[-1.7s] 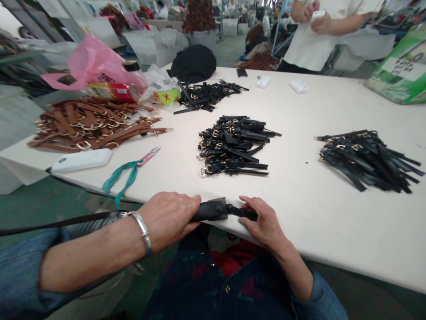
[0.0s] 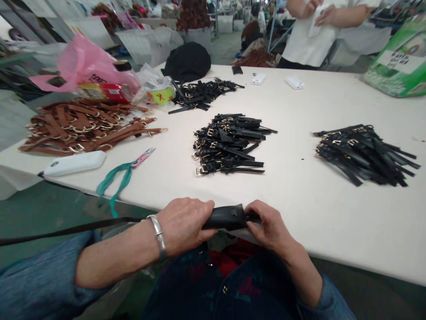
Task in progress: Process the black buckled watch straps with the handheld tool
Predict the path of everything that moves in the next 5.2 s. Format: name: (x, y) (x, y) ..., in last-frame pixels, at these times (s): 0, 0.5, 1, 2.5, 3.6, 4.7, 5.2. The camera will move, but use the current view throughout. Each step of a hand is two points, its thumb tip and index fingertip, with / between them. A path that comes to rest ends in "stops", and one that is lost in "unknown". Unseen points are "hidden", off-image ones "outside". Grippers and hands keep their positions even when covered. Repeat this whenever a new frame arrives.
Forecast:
black corded electric trimmer: (218, 218) (202, 220) (190, 219) (189, 211) (199, 209) hidden hidden
black strap with gold buckle: (256, 218) (253, 219) (249, 219) (245, 216) (249, 213) hidden hidden
left hand: (213, 228)/(205, 219) (199, 232)/(192, 224) (187, 230)/(180, 224) (185, 226)/(176, 218) (197, 221)/(190, 215) unknown
right hand: (250, 223)/(246, 217) (249, 222)/(243, 220) (249, 222)/(244, 222) (247, 216)/(241, 208) (240, 217)/(237, 210) unknown

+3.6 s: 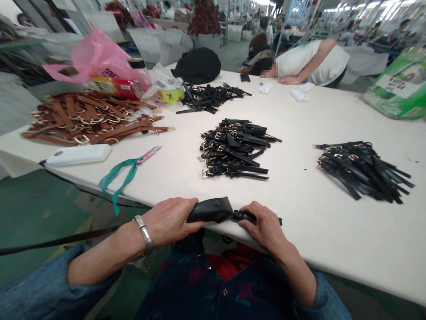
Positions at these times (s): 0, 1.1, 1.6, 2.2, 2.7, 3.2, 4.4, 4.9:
black corded electric trimmer: (205, 211) hidden hidden (187, 219) (199, 212) (199, 209) (200, 210) (197, 215)
black strap with gold buckle: (234, 175) hidden (230, 171) (244, 212) (248, 215) stops

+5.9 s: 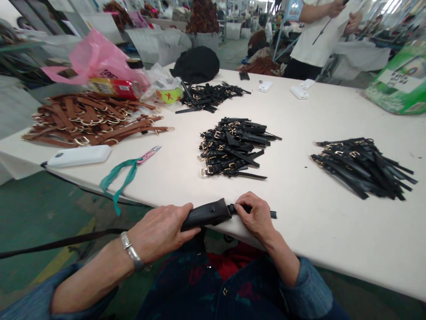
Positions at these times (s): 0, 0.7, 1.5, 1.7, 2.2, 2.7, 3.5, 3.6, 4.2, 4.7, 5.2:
black corded electric trimmer: (202, 215) (196, 216) (200, 216) (203, 212) (209, 205) (205, 209) (208, 206) (212, 204) (198, 210) (217, 212) (221, 209)
left hand: (196, 228)/(187, 222) (191, 229)/(184, 221) (195, 229)/(188, 222) (199, 224)/(191, 218) (204, 213)/(197, 207) (203, 218)/(194, 212) (206, 217)/(197, 211) (211, 216)/(201, 209) (195, 221)/(187, 214) (211, 224)/(203, 216) (215, 215)/(214, 209)
right hand: (237, 205)/(235, 209) (234, 204)/(234, 208) (231, 208)/(232, 211) (231, 204)/(234, 207) (234, 198)/(235, 203) (245, 194)/(246, 202) (247, 215)/(243, 209) stops

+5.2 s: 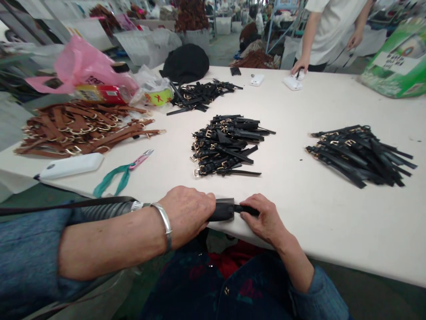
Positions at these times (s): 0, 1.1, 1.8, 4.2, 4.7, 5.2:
black corded electric trimmer: (213, 210) (196, 193) (207, 196) hidden hidden (196, 220)
black strap with gold buckle: (249, 210) (245, 210) (246, 210) hidden (239, 209) (296, 173)
left hand: (206, 216)/(206, 210) (194, 204)/(184, 197) (204, 209)/(193, 201) unknown

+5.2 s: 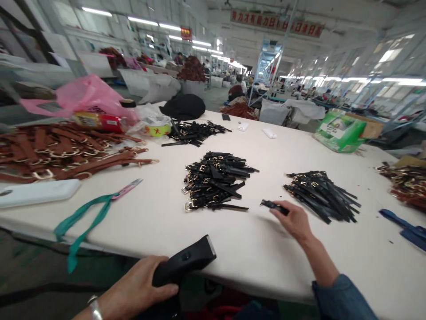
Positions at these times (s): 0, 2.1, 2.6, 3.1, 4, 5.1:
black corded electric trimmer: (183, 262) (175, 259) (198, 245) (194, 252) (209, 247) (212, 246)
black strap with gold buckle: (216, 205) (233, 248) (236, 249) (240, 250) stops
left hand: (175, 285)/(172, 265) (171, 279)/(163, 266) (197, 260)/(185, 254) (190, 267)/(179, 262) (204, 261)/(197, 254) (204, 258)/(199, 251)
right hand: (273, 210)/(273, 204) (228, 256)/(218, 239) (230, 254)/(226, 246) (234, 258)/(231, 247) (237, 257)/(231, 245) (238, 258)/(232, 246)

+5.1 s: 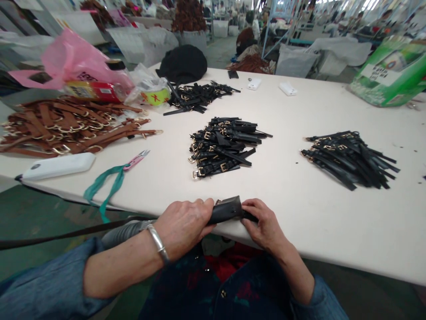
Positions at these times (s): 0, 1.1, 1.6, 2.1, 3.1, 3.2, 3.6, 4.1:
black corded electric trimmer: (218, 211) (195, 226) (192, 225) (199, 224) (196, 227) (201, 224) (190, 219) (209, 216)
left hand: (210, 221)/(206, 215) (189, 242)/(182, 233) (187, 240)/(180, 230) (195, 240)/(187, 231) (191, 241)/(184, 232) (198, 237)/(189, 230) (187, 233)/(179, 224) (206, 230)/(197, 224)
right hand: (246, 220)/(239, 210) (240, 223)/(236, 217) (234, 219)/(233, 222) (233, 213)/(233, 216) (243, 221)/(236, 215) stops

